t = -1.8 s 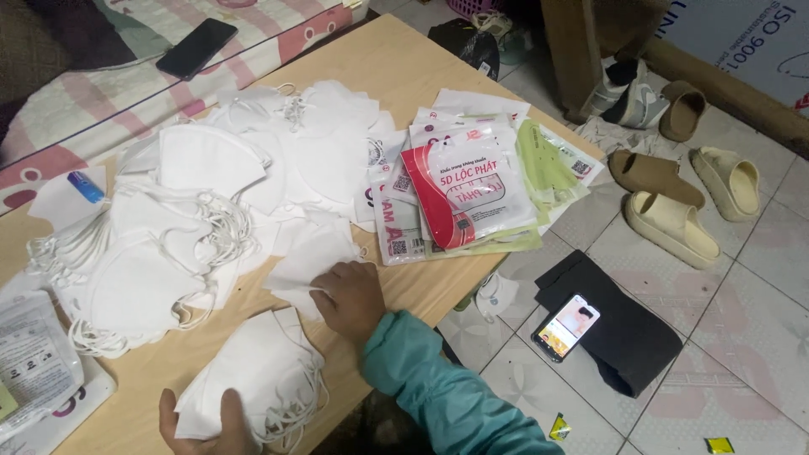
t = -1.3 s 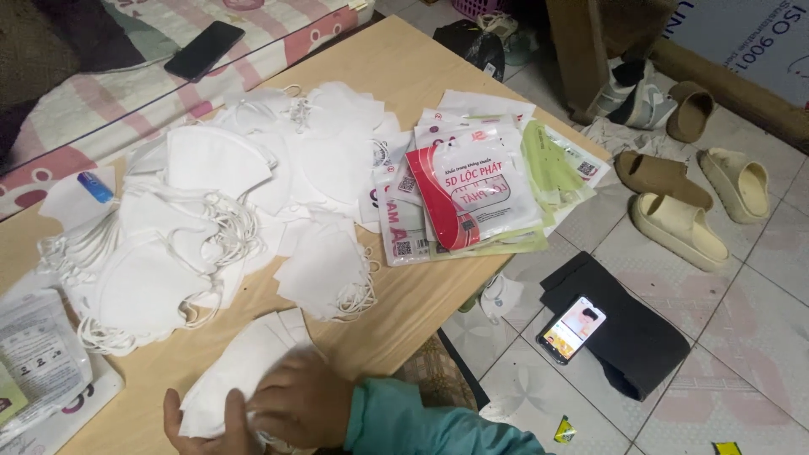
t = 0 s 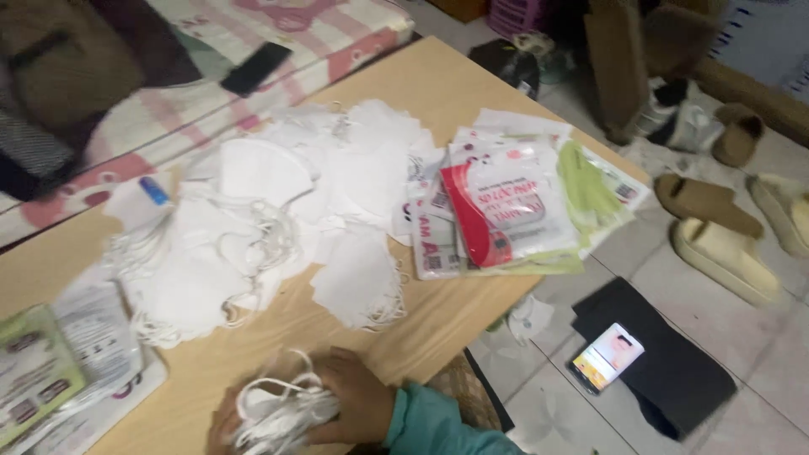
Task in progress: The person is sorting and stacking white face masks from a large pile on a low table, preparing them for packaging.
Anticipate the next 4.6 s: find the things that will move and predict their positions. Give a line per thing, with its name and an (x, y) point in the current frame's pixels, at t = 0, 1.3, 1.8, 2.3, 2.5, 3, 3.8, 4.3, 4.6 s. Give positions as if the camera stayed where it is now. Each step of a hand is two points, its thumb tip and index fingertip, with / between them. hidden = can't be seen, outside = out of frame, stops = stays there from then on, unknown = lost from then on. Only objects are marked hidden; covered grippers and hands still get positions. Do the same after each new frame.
stack of white face masks: (281, 415) (298, 393) (299, 389) (297, 397) (306, 390) (309, 404) (315, 390) stops
right hand: (307, 441)/(296, 380) (310, 410)/(304, 352) (316, 399)/(314, 333) (311, 403)/(314, 340) (319, 400)/(315, 347) (319, 418)/(312, 370) (354, 380)/(339, 356) (352, 381)/(343, 372) (350, 379)/(345, 329)

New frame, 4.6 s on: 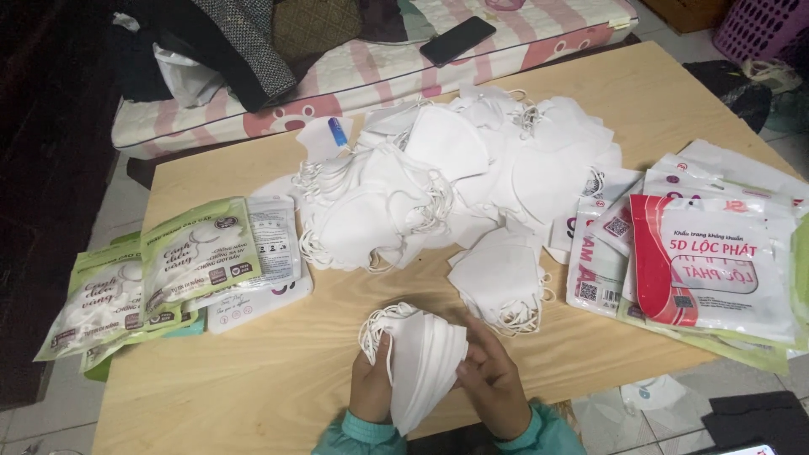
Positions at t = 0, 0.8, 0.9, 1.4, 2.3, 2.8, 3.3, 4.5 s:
right hand: (461, 368)/(466, 319) (470, 360)/(461, 329) (465, 361)/(462, 323) (468, 369)/(454, 344) (445, 392)/(471, 321) (450, 397)/(443, 362) (456, 379)/(464, 326) (454, 388)/(460, 338)

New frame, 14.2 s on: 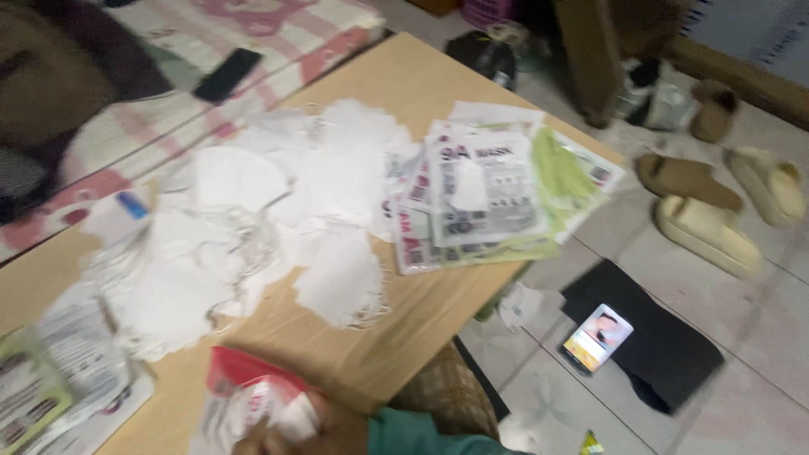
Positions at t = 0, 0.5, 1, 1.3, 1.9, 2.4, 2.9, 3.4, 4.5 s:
red and white 5D mask pouch: (259, 404) (233, 444) outside outside outside outside outside outside hidden
second stack of white face masks: hidden hidden hidden hidden hidden hidden (320, 357) (301, 387) (308, 384)
right hand: (295, 449)/(265, 406) outside unknown

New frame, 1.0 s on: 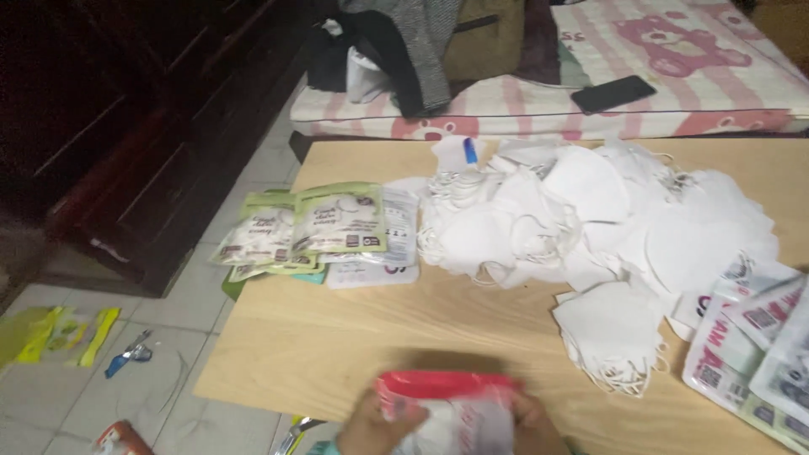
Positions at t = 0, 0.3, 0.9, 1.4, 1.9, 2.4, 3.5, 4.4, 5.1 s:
red and white 5D mask pouch: (449, 415) (271, 347) (325, 299) (325, 299) (325, 299) (325, 299) hidden hidden hidden
second stack of white face masks: hidden hidden hidden hidden (544, 361) (505, 367) stops
left hand: (415, 416)/(417, 398) (281, 392)/(277, 350) (430, 392)/(443, 361) (540, 382)/(546, 371) (507, 368)/(508, 351) (475, 366)/(454, 327) (468, 364)/(476, 348) stops

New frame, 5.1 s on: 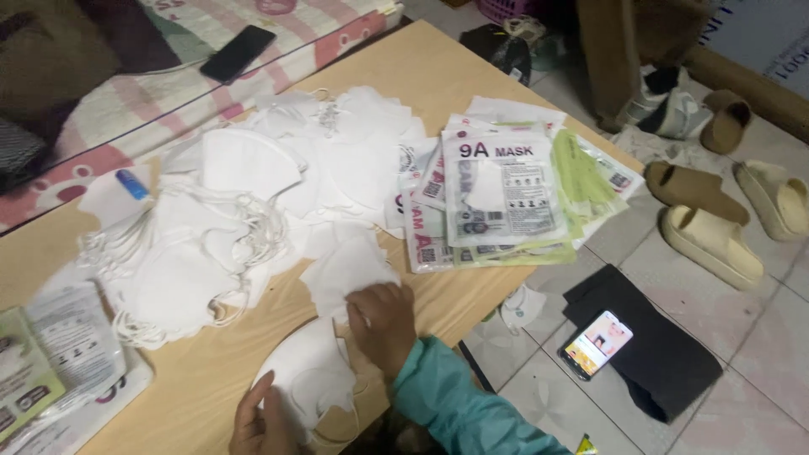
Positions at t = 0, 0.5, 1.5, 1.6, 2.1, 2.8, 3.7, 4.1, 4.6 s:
white folded face mask: hidden hidden (350, 269) (342, 284) hidden hidden hidden hidden hidden
white folded face mask: hidden hidden hidden hidden hidden hidden hidden (345, 270) (322, 313)
right hand: (351, 311)/(348, 303) (294, 417)/(292, 401) (358, 310)/(354, 300) (352, 325)/(347, 316) (313, 386)/(318, 386) (350, 301)/(347, 296) (323, 337)/(319, 339) (348, 300)/(348, 295) (331, 340)/(330, 340)

